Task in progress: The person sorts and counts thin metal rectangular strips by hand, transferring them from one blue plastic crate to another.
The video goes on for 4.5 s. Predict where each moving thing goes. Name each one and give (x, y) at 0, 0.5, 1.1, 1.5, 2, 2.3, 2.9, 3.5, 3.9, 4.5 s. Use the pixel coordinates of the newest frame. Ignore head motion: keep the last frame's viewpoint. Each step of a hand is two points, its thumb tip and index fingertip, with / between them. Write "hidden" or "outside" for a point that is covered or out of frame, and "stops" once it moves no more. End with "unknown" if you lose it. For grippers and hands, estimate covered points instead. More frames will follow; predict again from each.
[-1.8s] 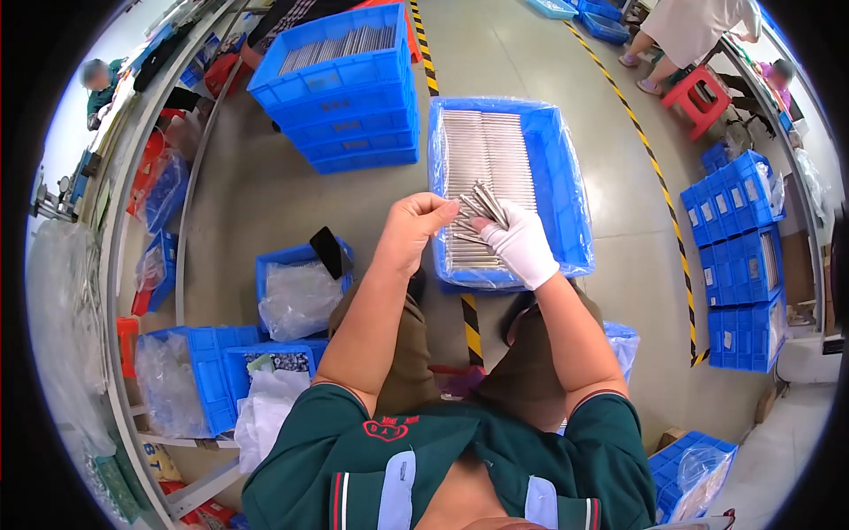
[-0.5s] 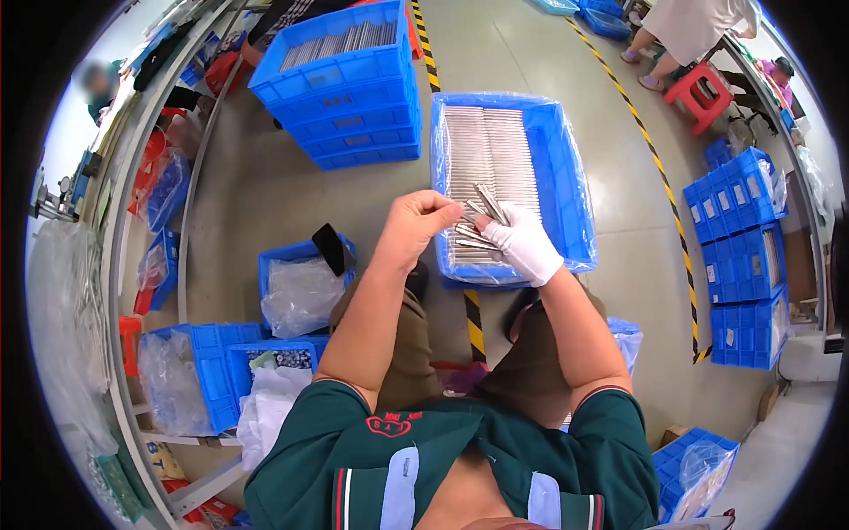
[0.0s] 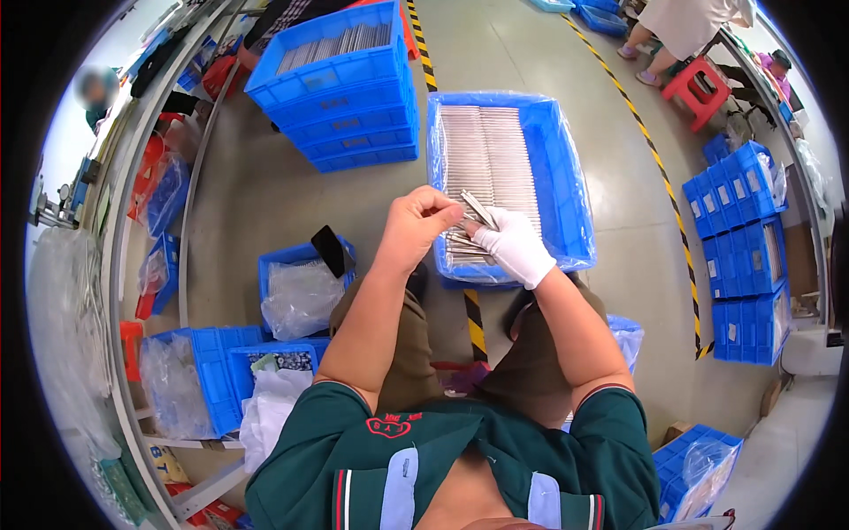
bunch of thin metal strips: (476, 223) (470, 233) (463, 240) (462, 242) (459, 256) (464, 250) (538, 198) (526, 220) (525, 204) (512, 193)
left hand: (458, 208)/(457, 209) (448, 203)/(448, 206) (447, 204)/(447, 207) (447, 216)/(446, 217) (443, 217)/(444, 218) (435, 199)/(437, 200) (421, 176)/(430, 183) (429, 180)/(438, 186) stops
right hand: (468, 224)/(472, 229) (474, 227)/(467, 245) (466, 229)/(466, 253) (464, 231)/(458, 249) (451, 250)/(463, 266) (461, 243)/(468, 259) (535, 209)/(536, 207) (529, 232)/(528, 220) (529, 216)/(531, 209) (515, 199)/(521, 190)

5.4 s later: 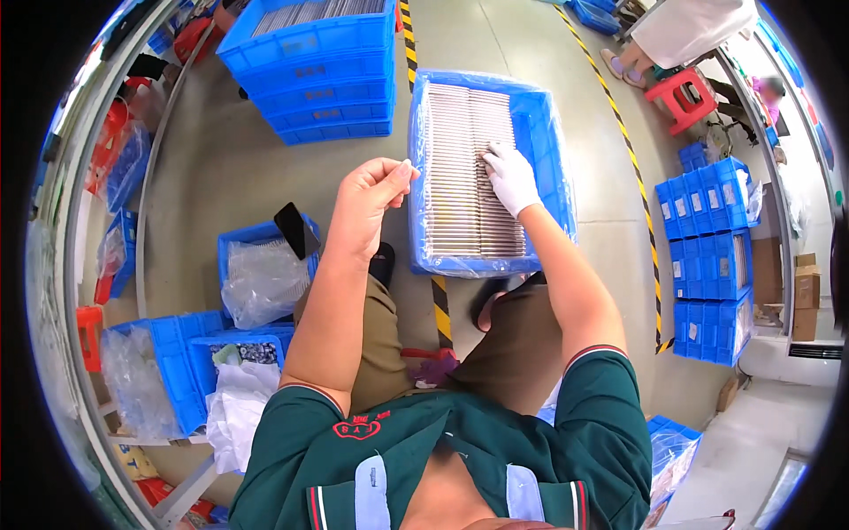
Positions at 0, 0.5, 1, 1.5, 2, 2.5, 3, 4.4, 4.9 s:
left hand: (407, 165)/(414, 175) (411, 166)/(419, 175) (411, 166)/(419, 175) (414, 166)/(422, 176) (417, 166)/(424, 175) (416, 167)/(423, 176) (413, 170)/(419, 178) (426, 175)/(429, 182) (429, 177)/(429, 185)
right hand: (489, 168)/(487, 156) (483, 188)/(491, 160) (542, 151)/(529, 153) (522, 152)/(513, 154) (501, 194)/(502, 175) (494, 189)/(508, 155) (612, 169)/(604, 158) (516, 386)/(513, 394) (517, 386)/(518, 393)

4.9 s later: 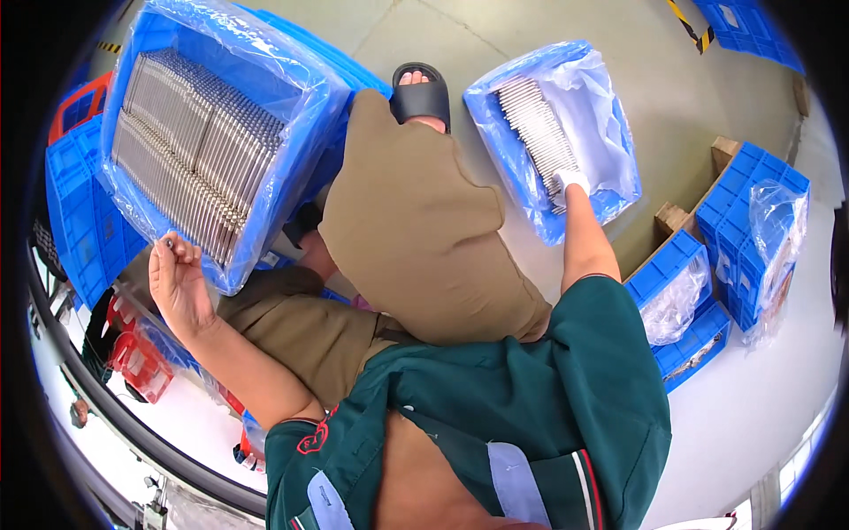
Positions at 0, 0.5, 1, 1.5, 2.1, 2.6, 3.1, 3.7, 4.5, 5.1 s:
bunch of thin metal strips: (562, 191) (567, 187) (561, 188) (518, 19) (138, 257) (139, 268) (153, 279) (155, 274) (162, 272) (169, 267)
left hand: (160, 243)/(171, 234) (164, 241)/(177, 230) (161, 248)/(172, 234) (169, 243)/(181, 234) (144, 271)/(153, 263) (151, 270)/(159, 266) (151, 279)/(160, 274) (161, 273)/(170, 269) (163, 272)/(167, 268) (162, 268)/(164, 259)
right hand: (555, 175)/(565, 179) (562, 169)/(568, 173) (565, 176)/(563, 175) (503, 24)/(495, 24) (152, 233)/(156, 218) (152, 248)/(146, 231) (168, 260)/(166, 244) (170, 261)/(166, 245) (180, 255)/(172, 239) (184, 243)/(172, 233)

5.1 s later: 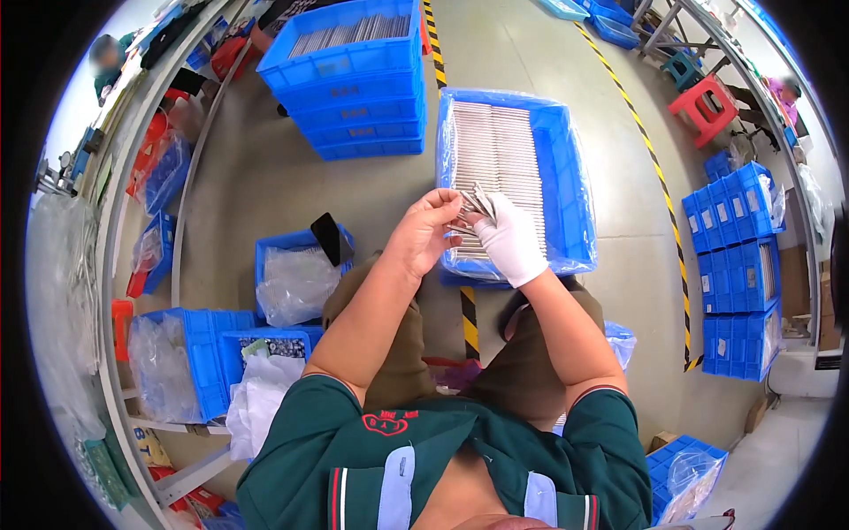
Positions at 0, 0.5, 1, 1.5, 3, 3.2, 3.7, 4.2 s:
bunch of thin metal strips: (475, 211) (474, 205) (478, 211) (472, 218) (462, 241) (461, 242) (461, 244) (496, 186)
left hand: (456, 199)/(458, 198) (458, 197)/(460, 196) (450, 192)/(454, 193) (459, 208)/(459, 208) (450, 213)/(452, 215) (450, 215)/(450, 215) (454, 218)/(456, 217) (442, 186)/(452, 193)
right hand: (478, 216)/(477, 203) (476, 213)/(478, 202) (477, 214)/(481, 211) (469, 221)/(473, 212) (459, 229)/(458, 245) (457, 233)/(457, 249) (452, 238)/(455, 250) (487, 181)/(482, 202)

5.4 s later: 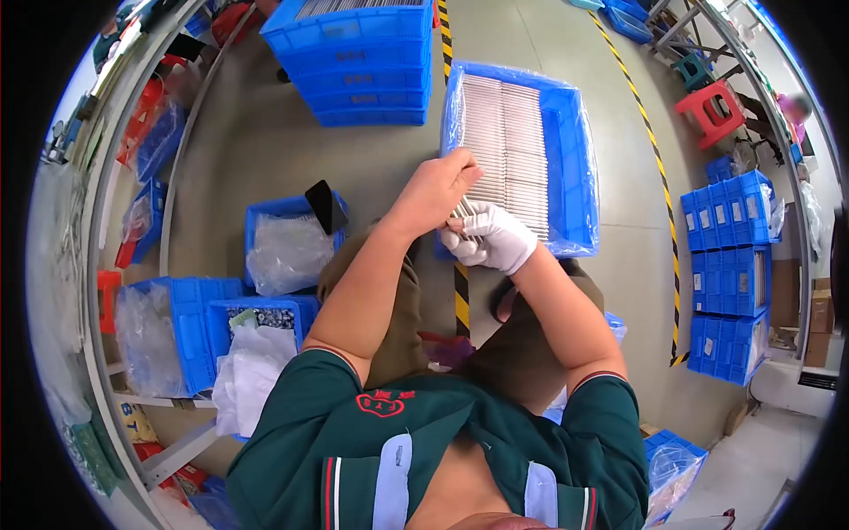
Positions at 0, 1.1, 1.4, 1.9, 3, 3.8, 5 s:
bunch of thin metal strips: (466, 220) (501, 171) (496, 167) (488, 168) (479, 180) (479, 192) (475, 199)
left hand: (478, 171)/(471, 174) (464, 158)/(465, 172) (459, 163)/(468, 166) (455, 160)/(459, 164) (462, 171)/(464, 172) stops
right hand: (456, 215)/(447, 225) (496, 173)/(497, 181) (489, 172)/(491, 170) (483, 173)/(485, 172) (477, 185)/(484, 183) (477, 186)/(469, 194) (473, 190)/(468, 204)

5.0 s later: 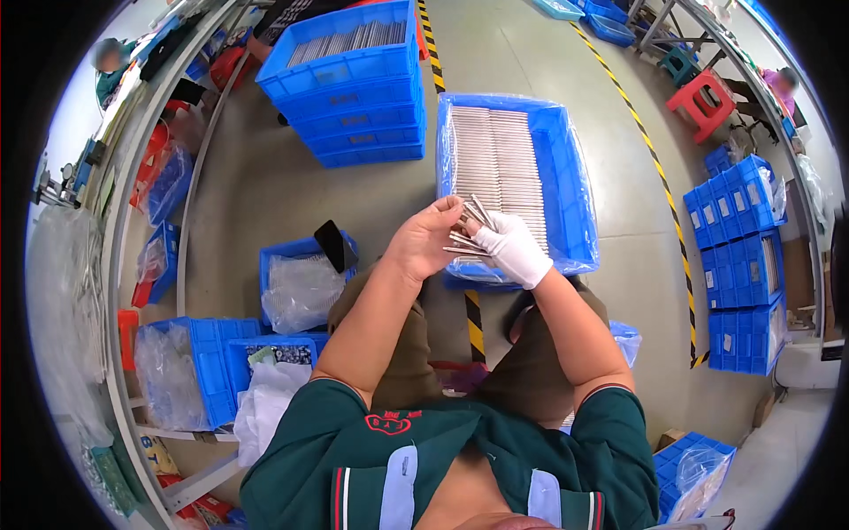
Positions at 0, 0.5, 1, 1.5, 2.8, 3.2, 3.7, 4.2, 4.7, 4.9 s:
bunch of thin metal strips: (471, 229) (471, 232) (470, 238) (469, 248) (490, 226) (469, 252) (484, 208) (496, 202) stops
left hand: (456, 203)/(465, 202) (455, 203)/(457, 203) (463, 215)/(466, 216) (457, 214)/(461, 214) (469, 206)/(484, 206) (463, 192)/(456, 195) (442, 181)/(449, 194) (463, 197)/(465, 209) stops
right hand: (468, 221)/(465, 234) (468, 221)/(470, 240) (465, 230)/(464, 243) (460, 243)/(465, 258) (505, 175)/(497, 196) (472, 234)/(465, 249) (481, 212)/(476, 231) (497, 206)/(502, 203) stops

